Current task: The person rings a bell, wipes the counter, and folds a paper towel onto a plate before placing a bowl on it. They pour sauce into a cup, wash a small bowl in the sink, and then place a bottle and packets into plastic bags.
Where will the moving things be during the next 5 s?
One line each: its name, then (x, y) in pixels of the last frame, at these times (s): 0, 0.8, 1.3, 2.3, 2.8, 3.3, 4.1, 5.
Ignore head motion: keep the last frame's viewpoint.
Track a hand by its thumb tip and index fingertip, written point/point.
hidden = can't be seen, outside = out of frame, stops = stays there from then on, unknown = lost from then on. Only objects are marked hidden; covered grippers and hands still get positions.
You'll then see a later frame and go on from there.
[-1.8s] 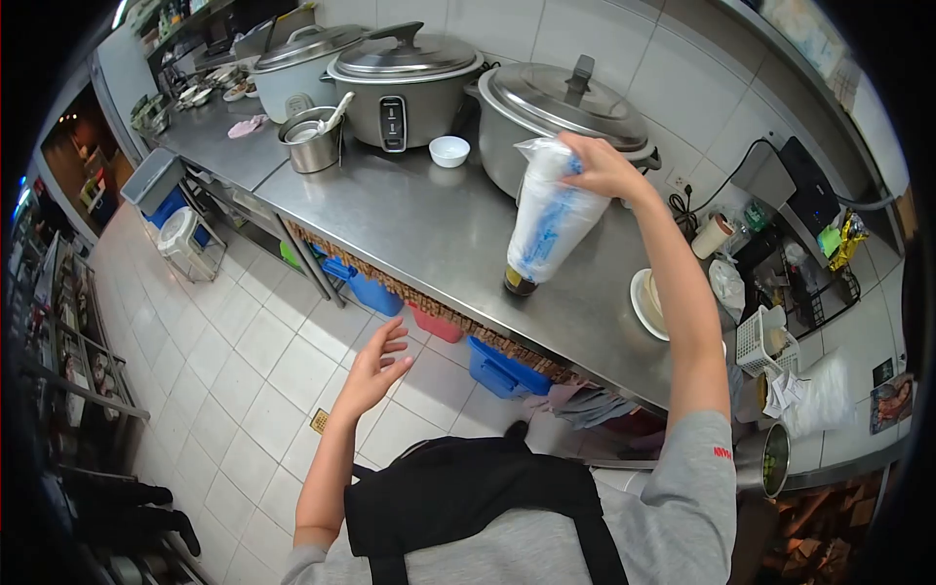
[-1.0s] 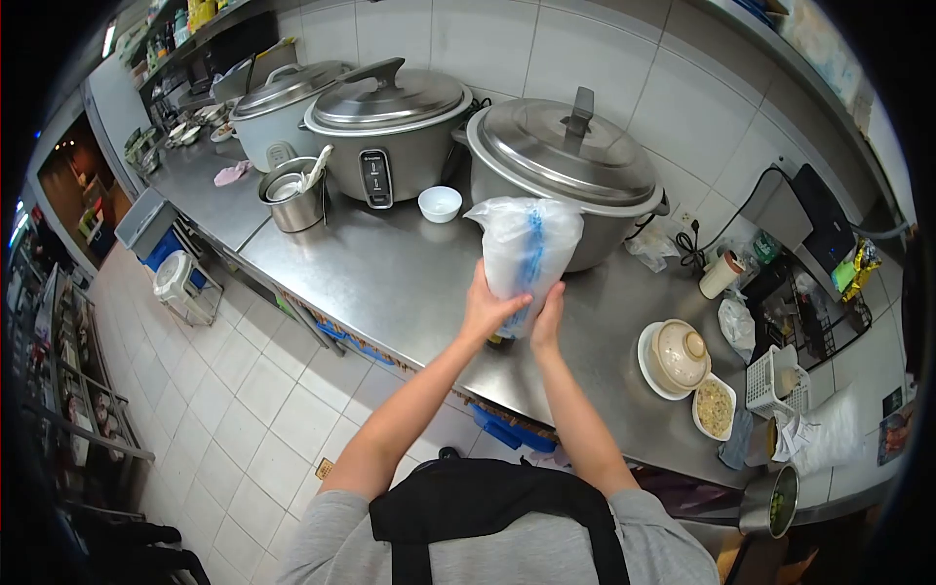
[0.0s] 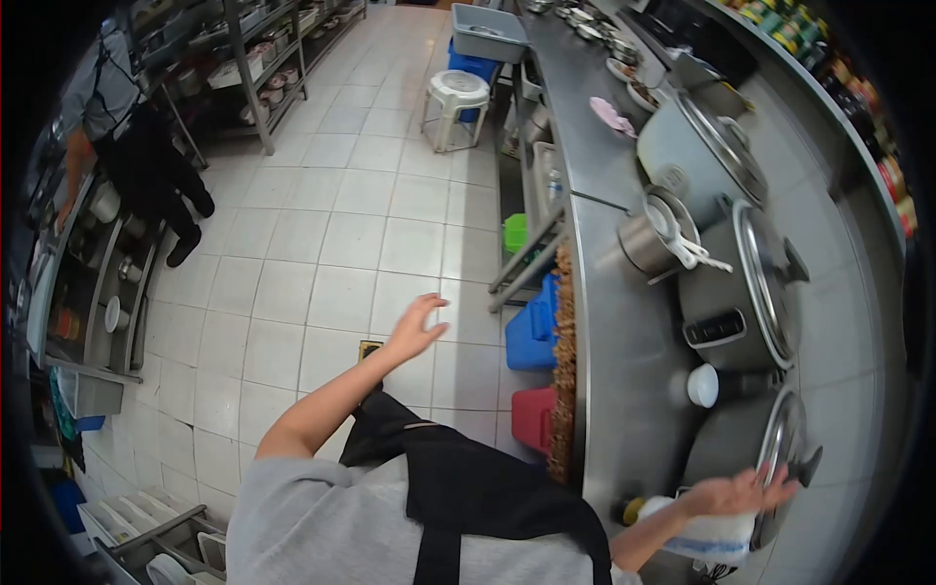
nested stack of plastic bags with blue print: (705, 531) (705, 531) (705, 531) (705, 531) (705, 531) (705, 531) (709, 529) outside
clear packet of folded plastic bags: hidden (551, 175) (547, 167) (507, 124) (533, 219) (654, 405) (670, 444) (670, 444)
left hand: (444, 321)/(445, 298) (331, 239)/(327, 232) (363, 198)/(356, 199) (427, 135)/(431, 126) (525, 219)/(529, 234) (641, 402)/(644, 404) (684, 491)/(672, 498) (762, 564)/(779, 543)
right hand: (762, 475)/(784, 463) (524, 194)/(532, 195) (550, 180)/(558, 186) (499, 137)/(504, 136) (523, 227)/(539, 241) (455, 508)/(462, 505) (668, 553)/(658, 538) outside

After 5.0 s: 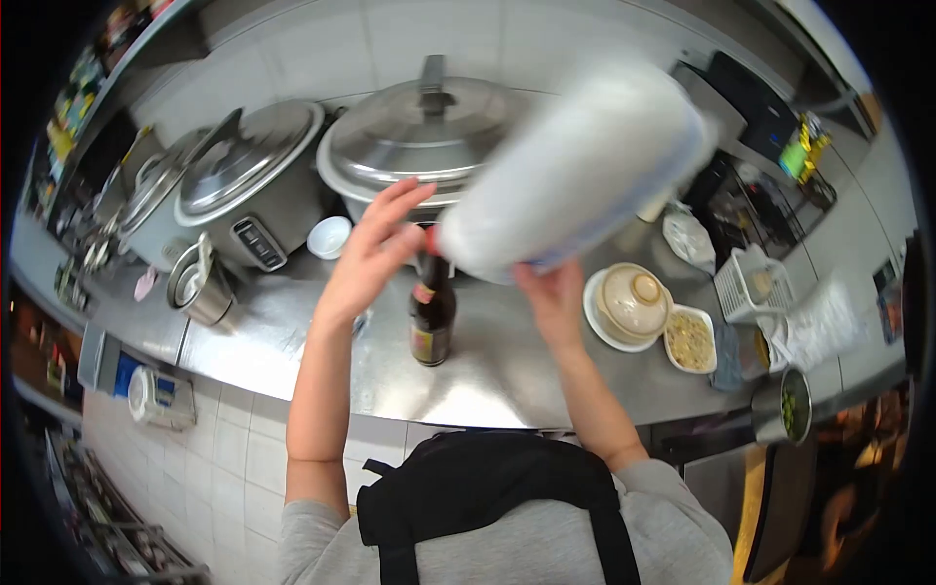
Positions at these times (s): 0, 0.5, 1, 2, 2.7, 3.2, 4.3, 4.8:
nested stack of plastic bags with blue print: (570, 175) (512, 267) (535, 242) stops
dark sauce bottle with red cap: (431, 307) (428, 300) (428, 306) (428, 306) (417, 292) (477, 252) stops
clear packet of folded plastic bags: (310, 339) (310, 339) (333, 328) (329, 330) (362, 356) (385, 342) (363, 319) (355, 317)
clear plastic bag: hidden hidden hidden hidden hidden hidden (442, 324) (493, 282)
left hand: (424, 227)/(419, 178) (452, 272)/(432, 245) (331, 341)/(299, 312) (318, 339)/(315, 337) (344, 354)/(330, 340) (349, 332)/(357, 332) (398, 346)/(396, 331) (500, 307)/(499, 263)
right hand: (519, 261)/(533, 225) (543, 290)/(545, 290) (555, 298)/(555, 298) (626, 277)/(620, 272) (418, 316)/(442, 250) (490, 296)/(529, 259) (506, 291)/(502, 293) (502, 253)/(492, 260)

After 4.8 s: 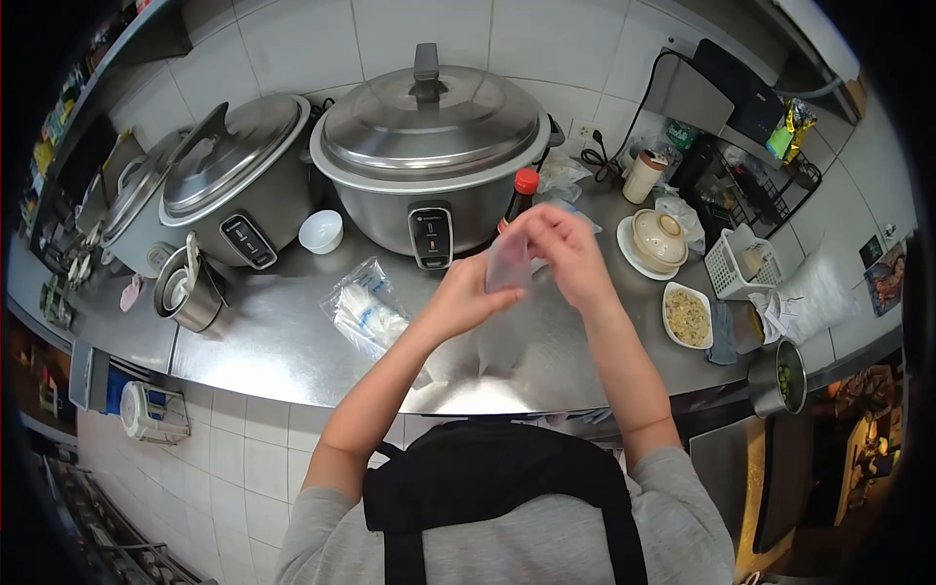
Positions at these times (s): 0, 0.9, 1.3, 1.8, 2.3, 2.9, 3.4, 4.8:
clear plastic bag: (509, 263) (405, 342) (450, 342) (491, 313) (558, 296) (530, 262) (538, 208) (488, 252)
left hand: (515, 289)/(510, 245) (350, 298)/(315, 275) (444, 309)/(435, 308) (462, 276)/(454, 286) (500, 236)/(504, 255) (497, 205)/(500, 204) (487, 217)/(495, 220) (439, 318)/(441, 307)
right hand: (521, 233)/(509, 241) (470, 324)/(467, 322) (483, 323)/(486, 313) (527, 289)/(526, 289) (577, 246)/(576, 250) (534, 193)/(532, 198) (541, 202)/(540, 203) (514, 312)/(516, 309)

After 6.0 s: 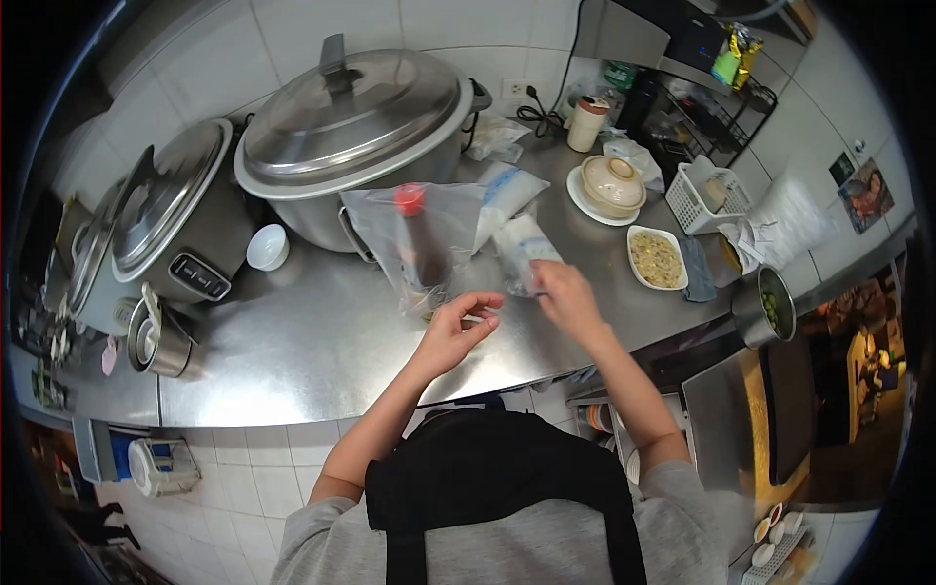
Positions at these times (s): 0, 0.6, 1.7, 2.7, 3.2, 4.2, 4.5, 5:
clear packet of folded plastic bags: (526, 254) (524, 266) (463, 278) stops
clear plastic bag: hidden hidden (392, 337) (456, 349) (450, 369) (446, 304) (418, 308) (416, 229)
clear plastic bag: hidden hidden (335, 347) (277, 363) stops
left hand: (496, 320)/(501, 297) (520, 327)/(533, 297) (326, 309)/(330, 310) (419, 317)/(420, 303) (421, 334)/(426, 319) (391, 268)/(394, 288) (347, 214)/(356, 231) (380, 248)/(395, 251)
right hand: (545, 287)/(550, 281) (535, 324)/(541, 322) (439, 329)/(438, 328) (461, 323)/(465, 301) (461, 362)/(471, 355) (472, 238)/(474, 255) (496, 181)/(485, 203) (458, 234)/(455, 236)

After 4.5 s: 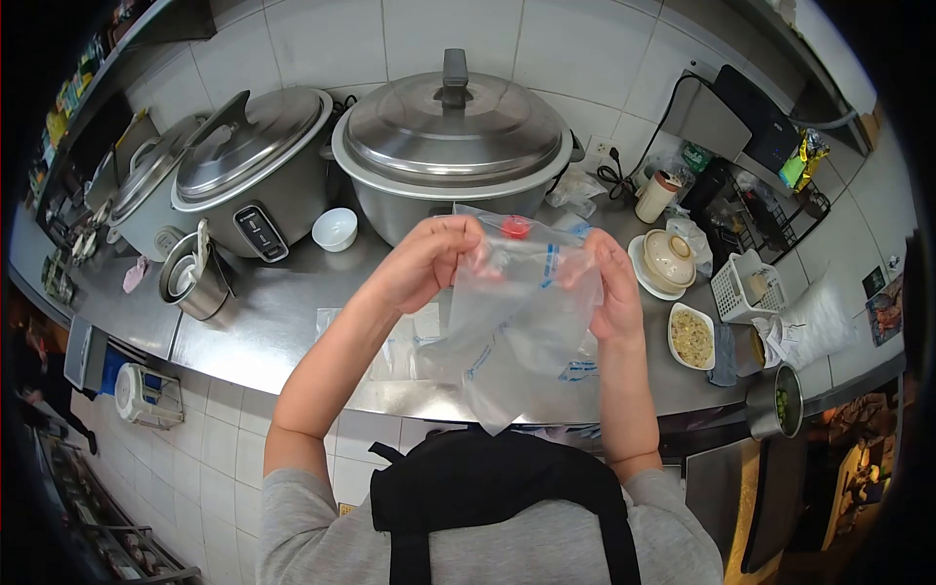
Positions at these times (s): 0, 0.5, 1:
clear plastic bag: (512, 329) (496, 256) (492, 265)
left hand: (473, 228)/(473, 245) (456, 264)/(469, 271) (462, 289)/(465, 293)
right hand: (605, 239)/(590, 255) (535, 272)/(532, 274) (519, 300)/(519, 300)

